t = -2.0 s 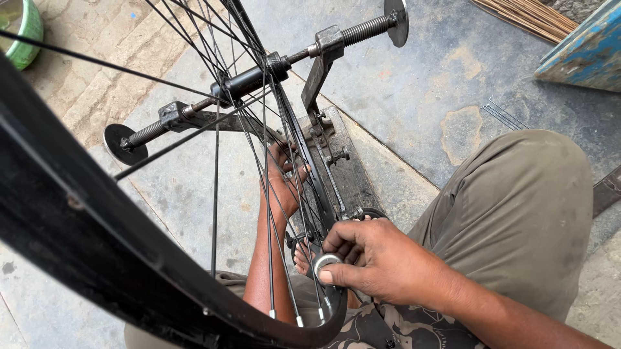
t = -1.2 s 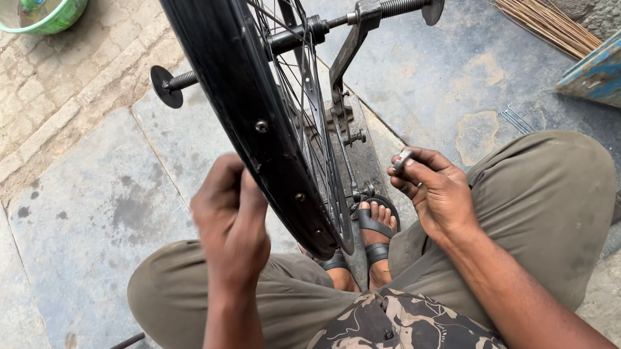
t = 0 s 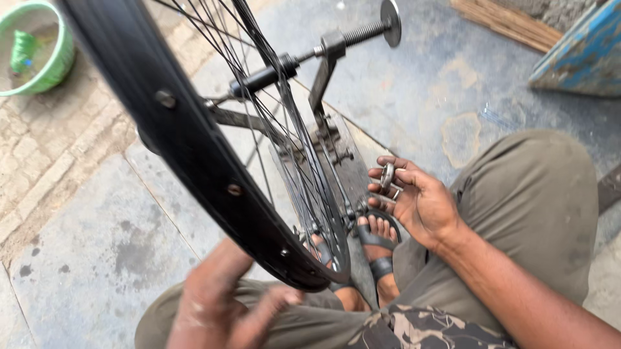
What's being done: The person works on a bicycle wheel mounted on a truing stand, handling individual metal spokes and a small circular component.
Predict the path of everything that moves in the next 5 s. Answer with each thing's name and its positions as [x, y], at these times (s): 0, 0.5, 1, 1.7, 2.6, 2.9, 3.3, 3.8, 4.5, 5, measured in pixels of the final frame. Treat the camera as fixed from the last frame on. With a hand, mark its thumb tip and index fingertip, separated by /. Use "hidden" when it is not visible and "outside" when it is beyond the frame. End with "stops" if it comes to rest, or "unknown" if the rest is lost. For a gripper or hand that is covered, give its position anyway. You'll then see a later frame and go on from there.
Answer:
black spoked bicycle wheel: [262, 78] [255, 44] [254, 61] [244, 92] [221, 82] [246, 72] [252, 64] [263, 80] [262, 69] [261, 71]
round metal spoke wrench: [387, 176] hidden hidden hidden [391, 188] [389, 188] [391, 187] [400, 176] [396, 171] [394, 171]
left hand: [291, 270]/[281, 229] [225, 90]/[227, 86] [238, 94]/[241, 92] [213, 133]/[203, 114] [276, 243]/[258, 221] [309, 271]/[301, 258] [317, 267]/[314, 263] [232, 262]/[202, 253] [325, 283]/[318, 262] [329, 282]/[315, 263]
right hand: [401, 167]/[383, 163] [302, 45]/[297, 28] [304, 54]/[301, 50] [341, 134]/[340, 121] [371, 171]/[369, 175] [374, 167]/[371, 173] [376, 166]/[373, 173] [387, 168]/[387, 158] [394, 163]/[393, 157] [392, 164]/[391, 159]

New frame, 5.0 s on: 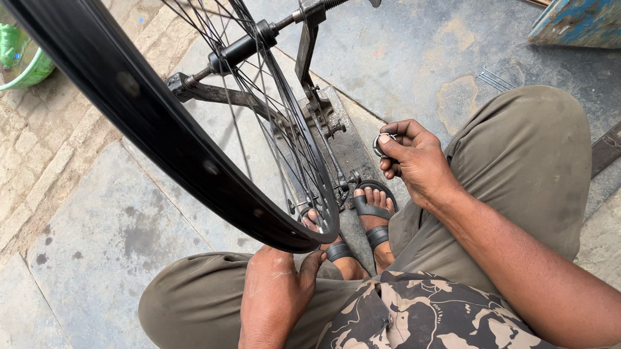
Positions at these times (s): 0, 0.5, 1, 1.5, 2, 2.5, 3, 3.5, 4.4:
left hand: [322, 254]/[308, 237] [321, 244]/[312, 222] [324, 243]/[316, 222] [329, 258]/[291, 224] [326, 239]/[315, 216] [328, 240]/[314, 216] [333, 246]/[310, 217] [332, 239]/[316, 218] [335, 240]/[319, 220]

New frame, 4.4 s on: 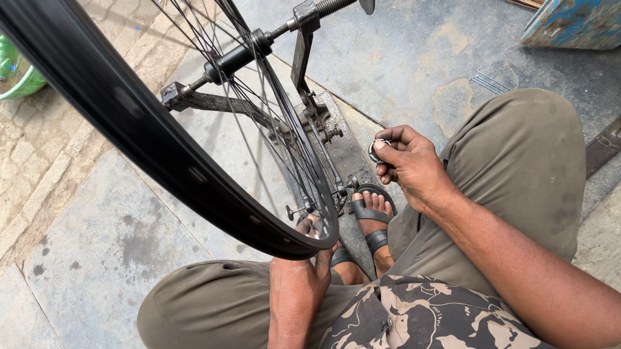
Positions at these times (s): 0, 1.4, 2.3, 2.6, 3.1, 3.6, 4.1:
round metal spoke wrench: [380, 151] [381, 150] [380, 154] [382, 153] [383, 154] [378, 154] [368, 145]
left hand: [332, 245]/[316, 225] [298, 259]/[282, 239] [324, 247]/[319, 226] [316, 262]/[313, 243] [284, 251]/[269, 236] [326, 258]/[320, 244] [277, 164]/[262, 148]
right hand: [377, 143]/[377, 140] [378, 142]/[378, 139] [377, 146]/[377, 143] [378, 146]/[378, 143] [380, 147]/[379, 143] [375, 146]/[375, 143] [365, 140]/[365, 136]

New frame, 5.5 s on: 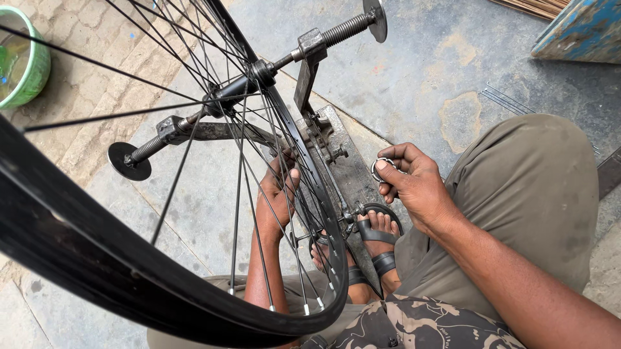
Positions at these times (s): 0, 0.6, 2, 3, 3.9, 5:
round metal spoke wrench: [382, 170] [381, 174] [363, 194] [339, 213] [327, 238] [328, 211]
left hand: [299, 169]/[288, 154] [305, 178]/[297, 165] [300, 179]/[296, 169] [296, 194]/[294, 182] [294, 200]/[299, 187] [299, 195]/[298, 184]
right hand: [379, 163]/[379, 158] [379, 168]/[377, 163] [363, 190]/[354, 183] [339, 209]/[336, 200] [328, 235]/[316, 232] [325, 227]/[322, 204]

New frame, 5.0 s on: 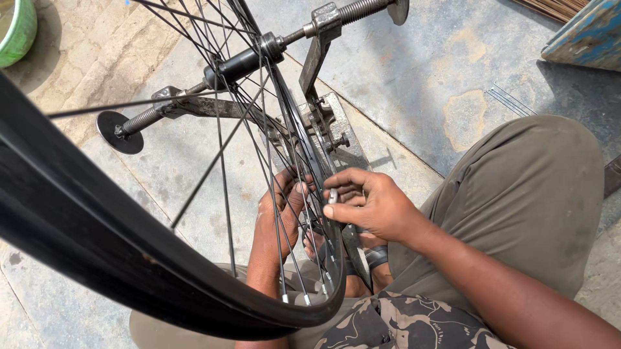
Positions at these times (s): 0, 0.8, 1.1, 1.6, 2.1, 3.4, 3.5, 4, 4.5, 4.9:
round metal spoke wrench: [332, 201] [328, 240] [329, 241] [327, 231] [326, 231] [327, 256] [328, 254] [326, 250] [328, 250] [328, 258]
left hand: [303, 182]/[301, 171] [305, 180]/[301, 168] [306, 180]/[301, 168] [303, 175]/[296, 160] [304, 174]/[297, 158] [308, 172]/[303, 162] stops
right hand: [329, 217]/[325, 193] [334, 237]/[311, 238] [331, 243]/[321, 233] [322, 243]/[343, 221] [326, 241]/[330, 222] [338, 259]/[313, 248] [337, 262]/[314, 249] [312, 265]/[331, 245] [304, 260]/[308, 236] [340, 256]/[306, 238]

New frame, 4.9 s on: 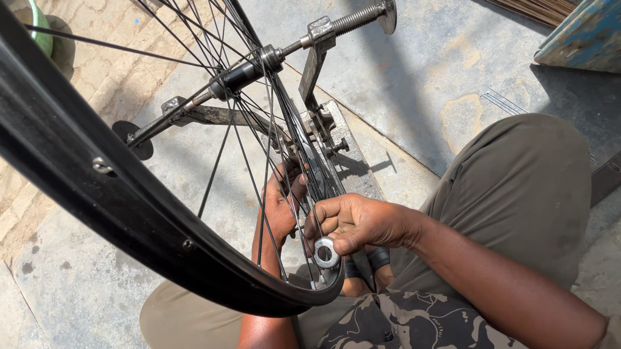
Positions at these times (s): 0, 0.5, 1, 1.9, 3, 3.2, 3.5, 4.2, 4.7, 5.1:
round metal spoke wrench: [326, 253] [326, 252] [329, 245] [331, 211] [331, 213] [331, 213] [329, 215] [328, 224] [327, 218] [327, 213]
left hand: [307, 174]/[303, 163] [307, 175]/[300, 162] [308, 176]/[301, 163] [297, 192]/[301, 187] [303, 194]/[304, 187] [304, 195]/[305, 189] [303, 202]/[311, 207] [316, 224]/[314, 213] [301, 217]/[307, 208] [309, 219]/[308, 211]
right hand: [336, 249]/[306, 235] [324, 255]/[308, 237] [324, 241]/[312, 234] [332, 210]/[329, 201] [327, 218]/[330, 206] [331, 219]/[339, 208] [335, 216]/[331, 205] [333, 224]/[337, 218] [329, 228]/[334, 216] [329, 220]/[323, 208]

